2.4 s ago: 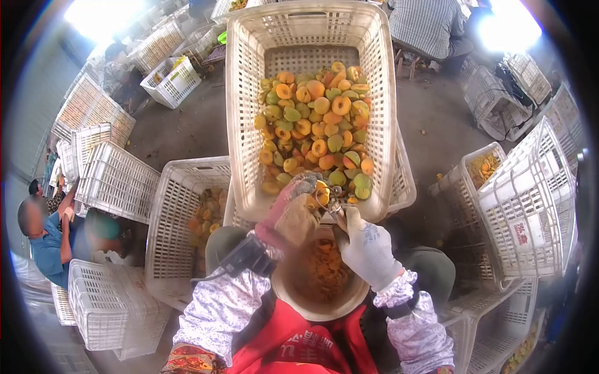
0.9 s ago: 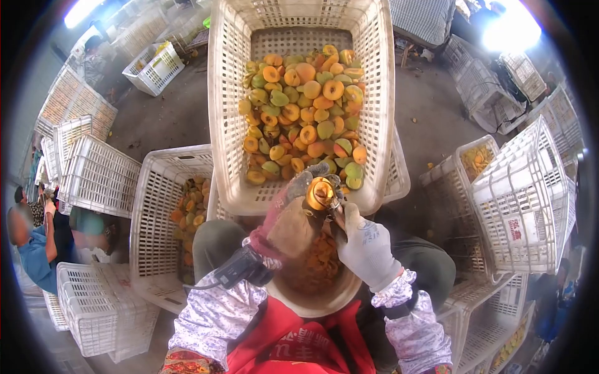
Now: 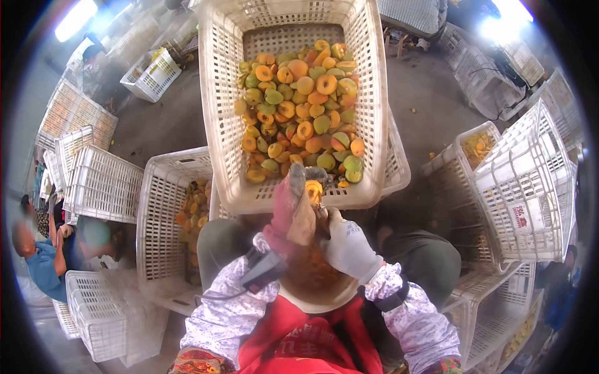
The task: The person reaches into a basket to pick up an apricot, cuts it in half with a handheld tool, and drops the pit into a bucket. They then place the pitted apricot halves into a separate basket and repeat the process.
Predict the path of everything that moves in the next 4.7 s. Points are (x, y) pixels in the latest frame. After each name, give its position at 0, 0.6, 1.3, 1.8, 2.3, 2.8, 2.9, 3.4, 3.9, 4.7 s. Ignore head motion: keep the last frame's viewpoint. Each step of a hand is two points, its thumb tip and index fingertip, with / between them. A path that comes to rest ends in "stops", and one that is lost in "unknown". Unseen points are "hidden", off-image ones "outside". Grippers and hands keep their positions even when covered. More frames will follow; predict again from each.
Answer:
metal loop pitting tool with wooden handle: (322, 214) (313, 232) (330, 247) (351, 210) (323, 218) (319, 218) (314, 222) (315, 226) (315, 229) (308, 232)
orange apricot half: (314, 192) (307, 208) hidden hidden hidden hidden hidden hidden hidden hidden
orange apricot half: hidden hidden hidden hidden (306, 202) (301, 197) (301, 200) (308, 203) (310, 209) (296, 214)
left hand: (314, 180)/(319, 176) (295, 173)/(317, 198) (231, 193)/(232, 170) (308, 158)/(303, 151) (291, 180)/(318, 179) (291, 166)/(319, 178) (281, 172)/(308, 180) (285, 169)/(310, 186) (300, 170)/(319, 201) (295, 193)/(307, 190)
right hand: (323, 235)/(328, 216) (310, 251)/(310, 251) (335, 262)/(342, 250) (354, 229)/(362, 216) (329, 235)/(333, 216) (316, 239)/(317, 221) (312, 240)/(315, 224) (310, 249)/(306, 229) (311, 256)/(305, 251) (313, 258)/(301, 242)

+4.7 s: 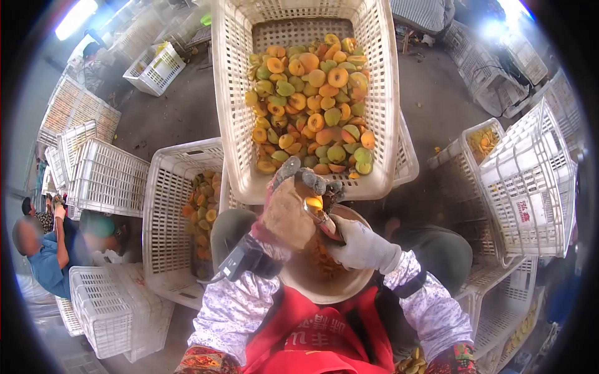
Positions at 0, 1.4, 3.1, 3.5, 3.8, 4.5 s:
metal loop pitting tool with wooden handle: (323, 222) (342, 242) (334, 216) (336, 208) stops
orange apricot half: (314, 203) (182, 222) hidden hidden hidden hidden
yellow-orange apricot half: hidden hidden (313, 185) (318, 188) (322, 192) (333, 185)
left hand: (314, 182)/(324, 179) (181, 217)/(183, 200) (323, 188)/(323, 168) (298, 169)/(314, 168) (305, 162)/(327, 173) (323, 164)/(338, 164)
right hand: (328, 247)/(317, 231) (350, 255)/(359, 245) (342, 229)/(347, 211) (337, 226)/(345, 206) (342, 226)/(348, 207) (336, 229)/(337, 215)

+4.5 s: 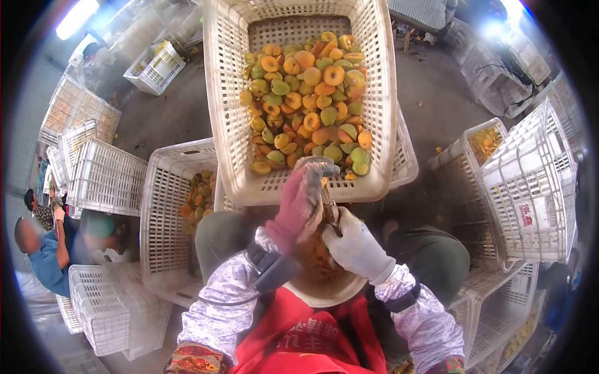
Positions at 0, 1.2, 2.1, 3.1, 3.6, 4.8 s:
metal loop pitting tool with wooden handle: (330, 210) (324, 215) (317, 213) (321, 229) (341, 229) (451, 185)
yellow-orange apricot half: (324, 188) (314, 195) (308, 195) (291, 197) (295, 194) hidden
left hand: (313, 166)/(330, 165) (309, 164)/(320, 186) (300, 157)/(313, 181) (275, 167)/(292, 172) (278, 156)/(297, 177) (361, 163)/(348, 140)
right hand: (328, 232)/(330, 218) (322, 234)/(324, 220) (314, 238)/(314, 226) (325, 246)/(326, 224) (351, 243)/(353, 225) (433, 200)/(438, 189)

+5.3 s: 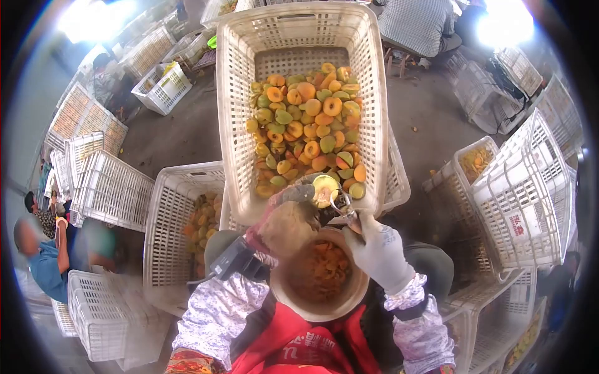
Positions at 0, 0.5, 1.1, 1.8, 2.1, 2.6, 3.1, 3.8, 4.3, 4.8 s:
metal loop pitting tool with wooden handle: (352, 219) (333, 219) (321, 214) (318, 223) (319, 226) (316, 220) (321, 215) (322, 212) (322, 219) (321, 225)
green apricot half: (324, 191) (306, 198) (301, 198) (307, 207) (309, 209) (306, 205) (312, 199) (312, 195) (315, 202) (316, 199)
left hand: (314, 199)/(323, 186) (295, 194)/(312, 184) (302, 199)/(311, 186) (300, 195)/(306, 193) (318, 198)/(321, 198) (308, 196)/(314, 194) (309, 191)/(314, 187) (306, 185)/(316, 180) (313, 184)/(321, 190) (316, 189)/(321, 198)
right hand: (349, 230)/(358, 219) (333, 232)/(339, 214) (329, 234)/(331, 220) (317, 241)/(323, 224) (317, 240)/(319, 230) (315, 236)/(321, 226) (322, 229)/(327, 216) (319, 225)/(328, 210) (319, 229)/(321, 224) (321, 236)/(325, 232)

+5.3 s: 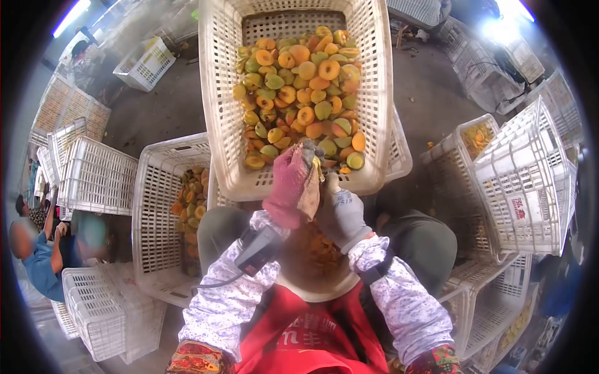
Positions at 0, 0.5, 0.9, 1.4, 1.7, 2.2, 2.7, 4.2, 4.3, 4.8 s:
metal loop pitting tool with wooden handle: (323, 183) (321, 194) (323, 195) (327, 205) (328, 205) (321, 200) (329, 221) (432, 179) (401, 185) (349, 190)
green apricot half: (316, 166) (317, 174) (318, 180) (320, 189) (321, 187) (317, 178) (276, 155) hidden hidden hidden
green apricot half: (355, 161) (355, 161) (355, 161) (355, 161) (355, 161) (355, 161) (355, 161) (355, 158) (347, 159) (315, 162)
left hand: (309, 145)/(319, 151) (315, 158)/(324, 165) (320, 166)/(328, 172) (329, 168)/(334, 182) (331, 182)/(336, 179) (311, 145)/(325, 161) (249, 135)/(269, 133) (349, 161)/(354, 145) (338, 161)/(346, 145) (294, 165)/(308, 155)
right hand: (320, 198)/(326, 188) (317, 209)/(313, 207) (320, 217)/(320, 220) (322, 219)/(321, 219) (322, 225)/(320, 228) (308, 219)/(315, 202) (329, 231)/(335, 215) (420, 194)/(422, 181) (393, 199)/(400, 186) (352, 204)/(359, 187)

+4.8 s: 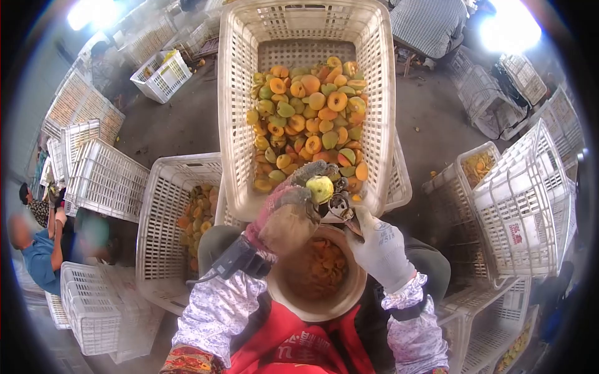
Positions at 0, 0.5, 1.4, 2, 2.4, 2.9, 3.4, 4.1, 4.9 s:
metal loop pitting tool with wooden handle: (348, 217) (372, 224) (407, 196) (428, 177) (373, 176) (332, 209) (354, 200) (315, 205) (308, 218)
orange apricot half: hidden hidden hidden hidden hidden (297, 178) (303, 183) (299, 191) (297, 196)
left hand: (300, 192)/(312, 183) (324, 199)/(328, 180) (380, 270)/(403, 251) (314, 142)/(306, 134) (325, 162)/(326, 151) (305, 192)/(296, 182) (322, 196)/(314, 170) (286, 175)/(295, 173) (281, 164)/(303, 181)
right hand: (350, 230)/(358, 214) (364, 239)/(356, 242) (370, 236)/(362, 237) (416, 179)/(411, 174) (367, 190)/(373, 185) (335, 228)/(345, 217) (349, 215)/(357, 201) (324, 225)/(326, 206) (307, 237)/(310, 221)

